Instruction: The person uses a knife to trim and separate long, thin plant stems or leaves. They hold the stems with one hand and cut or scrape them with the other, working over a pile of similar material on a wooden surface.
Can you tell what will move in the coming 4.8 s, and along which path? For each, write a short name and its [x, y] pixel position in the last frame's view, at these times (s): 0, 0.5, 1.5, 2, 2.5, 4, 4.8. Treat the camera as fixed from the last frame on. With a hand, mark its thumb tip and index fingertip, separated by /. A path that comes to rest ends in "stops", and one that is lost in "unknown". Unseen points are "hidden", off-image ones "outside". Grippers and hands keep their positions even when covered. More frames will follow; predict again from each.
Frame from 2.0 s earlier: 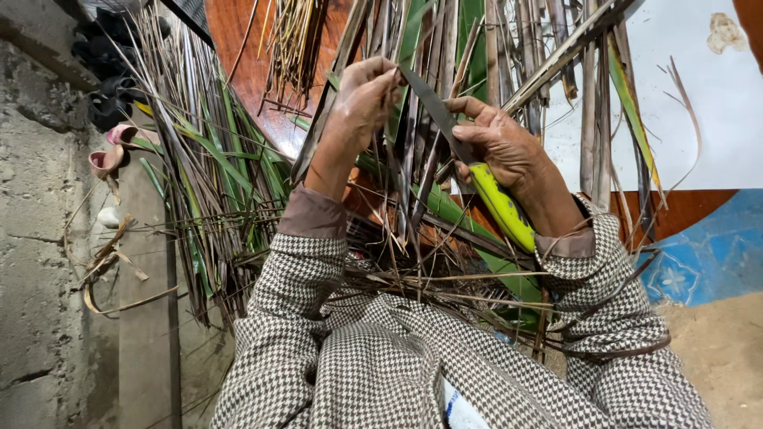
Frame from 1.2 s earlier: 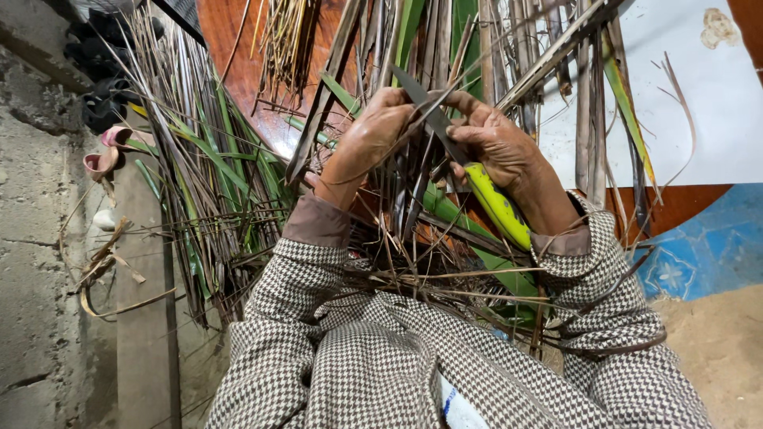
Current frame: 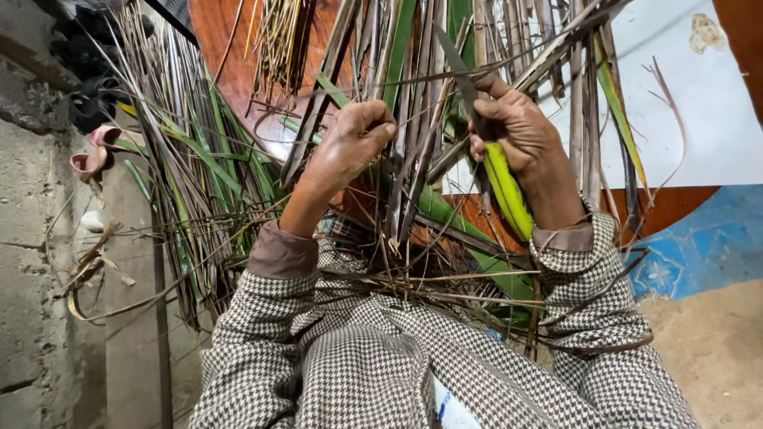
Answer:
knife with yellow-green handle: [489, 141] [490, 140] [476, 149] [474, 153] [476, 148] [466, 160] [481, 144]
thin brown palm leaf rib: [417, 79] [420, 84] [429, 106] [434, 118] [429, 126] [404, 126] [391, 139]
long gray-brown leaf strip: hidden hidden hidden hidden hidden [425, 241] [392, 254]
left hand: [392, 131]/[385, 138] [379, 139]/[376, 150] [440, 106]/[449, 114] [432, 119]/[429, 132] [423, 126]/[426, 142] [406, 127]/[408, 131] [377, 149]/[384, 159]
right hand: [473, 104]/[465, 82] [476, 108]/[469, 92] [456, 113]/[455, 95] [453, 117]/[449, 102] [461, 112]/[458, 99] [442, 127]/[435, 113] [470, 109]/[462, 97]

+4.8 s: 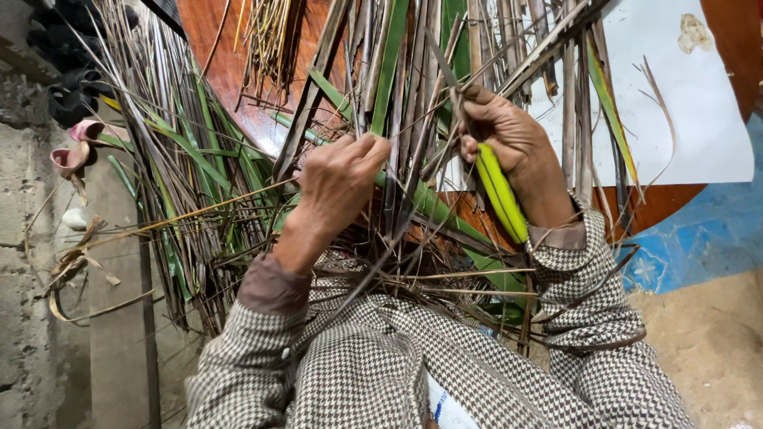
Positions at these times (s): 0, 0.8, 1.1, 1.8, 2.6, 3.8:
knife with yellow-green handle: [478, 142] [489, 134] [486, 137] [468, 155] [487, 141] [479, 149]
thin brown palm leaf rib: [387, 137] [357, 159] [406, 134] [410, 126] [390, 146] [389, 150]
long gray-brown leaf strip: [387, 253] [376, 215] [391, 276] [374, 293] hidden hidden
left hand: [374, 147]/[381, 157] [350, 161]/[344, 167] [396, 141]/[394, 141] [404, 126]/[408, 138] [378, 155]/[384, 167] [382, 155]/[389, 172]
right hand: [467, 106]/[459, 95] [477, 102]/[476, 83] [476, 104]/[477, 89] [451, 117]/[442, 103] [472, 102]/[467, 93] [460, 113]/[454, 102]

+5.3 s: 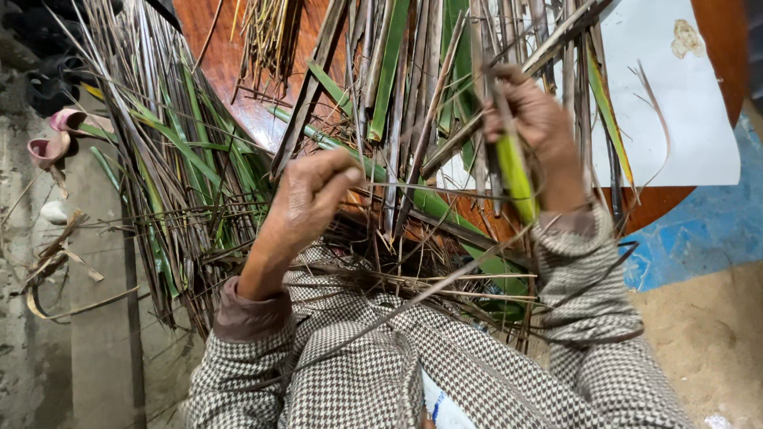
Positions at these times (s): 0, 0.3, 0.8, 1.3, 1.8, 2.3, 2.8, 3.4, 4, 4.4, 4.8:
knife with yellow-green handle: [505, 131] [499, 124] [486, 128] [476, 140] [482, 130] [476, 133] [479, 130] [478, 131] [479, 128] [489, 113] [496, 118]
thin brown palm leaf rib: [361, 169] [362, 165] [413, 116] [444, 101] [456, 114] [449, 132] [457, 98] [456, 91] [462, 86] [471, 90] [458, 82]
long gray-brown leaf strip: [423, 294] [422, 298] [408, 313] [408, 325] [410, 328] [404, 328] [379, 297] [341, 290] stops
left hand: [353, 170]/[358, 185] [356, 172]/[355, 186] [407, 103]/[412, 127] [448, 94]/[457, 96] [454, 113]/[465, 120] [440, 134]/[441, 144] [460, 87]/[472, 86] [461, 89]/[471, 82] [471, 77]/[472, 82] [472, 103]/[479, 104] [453, 77]/[454, 84]
right hand: [499, 77]/[493, 74] [497, 87]/[490, 70] [480, 92]/[474, 80] [459, 107]/[451, 90] [467, 96]/[463, 88] [462, 99]/[460, 92] [472, 88]/[465, 82] [455, 113]/[459, 81] [459, 101]/[463, 70] [473, 85]/[476, 69] [488, 88]/[470, 78]

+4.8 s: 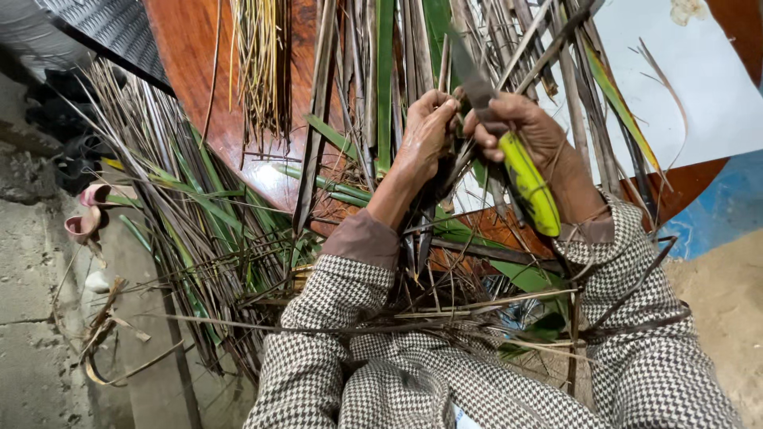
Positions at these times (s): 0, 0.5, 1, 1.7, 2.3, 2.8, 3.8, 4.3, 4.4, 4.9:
knife with yellow-green handle: [504, 132] [496, 142] [509, 130] [508, 132] [518, 122] [515, 120] [499, 142] [506, 138] [503, 141] [516, 130]
left hand: [453, 99]/[456, 105] [454, 100]/[455, 104] [456, 105]/[458, 112] [458, 106]/[458, 115] [460, 108]/[461, 117] stops
right hand: [491, 105]/[471, 98] [480, 117]/[455, 103] [496, 105]/[467, 91] [490, 107]/[462, 96] [508, 90]/[482, 75] [506, 85]/[485, 74] [483, 115]/[461, 106] [486, 113]/[461, 100] [483, 117]/[465, 108] [496, 100]/[471, 86]

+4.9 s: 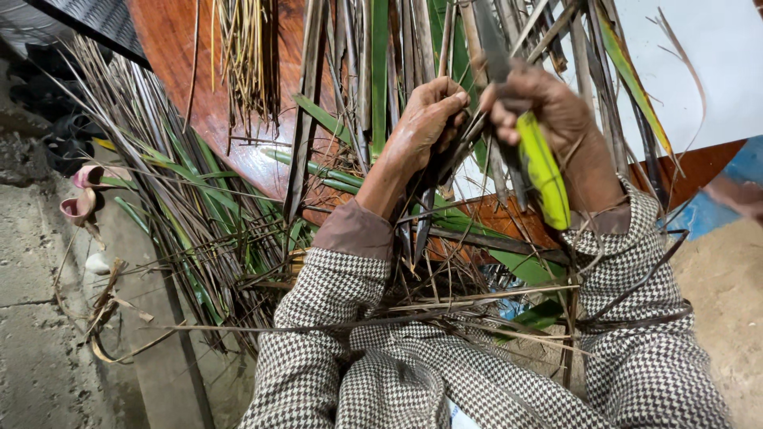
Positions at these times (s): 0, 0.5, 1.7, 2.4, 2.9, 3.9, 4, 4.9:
knife with yellow-green handle: [523, 114] [532, 96] [489, 139] [477, 110] [505, 77] [508, 81] [513, 79] [520, 54]
thin brown palm leaf rib: [470, 87] [473, 93] [464, 79] [437, 58] [453, 58] [442, 95] [443, 93] [441, 104]
left hand: [467, 94]/[464, 103] [465, 97]/[467, 105] [463, 66]/[476, 81] [431, 44]/[435, 67] [446, 59]/[458, 70] [433, 103]/[443, 109] [435, 99]/[443, 106] [429, 119]/[439, 124]
right hand: [503, 81]/[476, 65] [526, 51]/[508, 39] [456, 107]/[464, 69] [542, 33]/[549, 55] [509, 62]/[507, 51] [510, 59]/[501, 53] [519, 46]/[514, 48] [506, 24]/[490, 11]

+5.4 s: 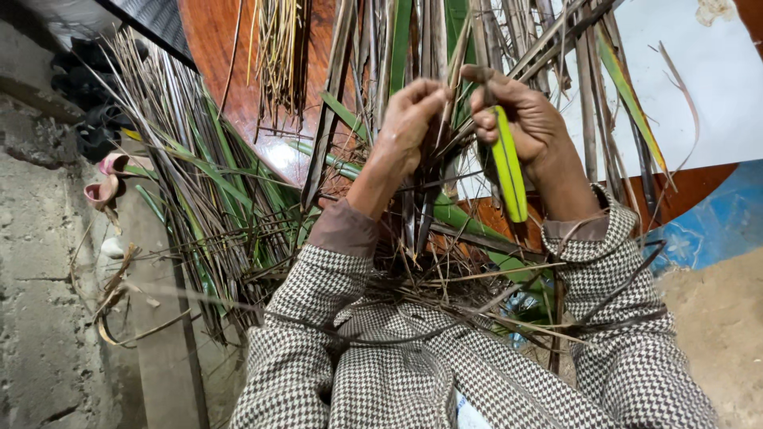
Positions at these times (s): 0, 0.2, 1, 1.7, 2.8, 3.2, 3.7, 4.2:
knife with yellow-green handle: [497, 110] [495, 113] [490, 130] [494, 115] [470, 148] [470, 147] [482, 138] [509, 115]
thin brown palm leaf rib: [452, 81] [432, 45] [429, 69] [442, 99] [437, 109] [432, 105] [440, 102] [438, 114]
left hand: [444, 95]/[446, 98] [430, 53]/[435, 50] [402, 80]/[404, 74] [426, 133]/[438, 135] [430, 126]/[433, 114] [422, 123]/[428, 109] [424, 126]/[431, 120] [427, 137]/[431, 134]
right hand: [483, 85]/[463, 77] [487, 100]/[476, 103] [477, 106]/[457, 98] [491, 96]/[485, 72] [457, 128]/[450, 99] [453, 126]/[444, 96] [468, 115]/[462, 91] [504, 91]/[502, 70]

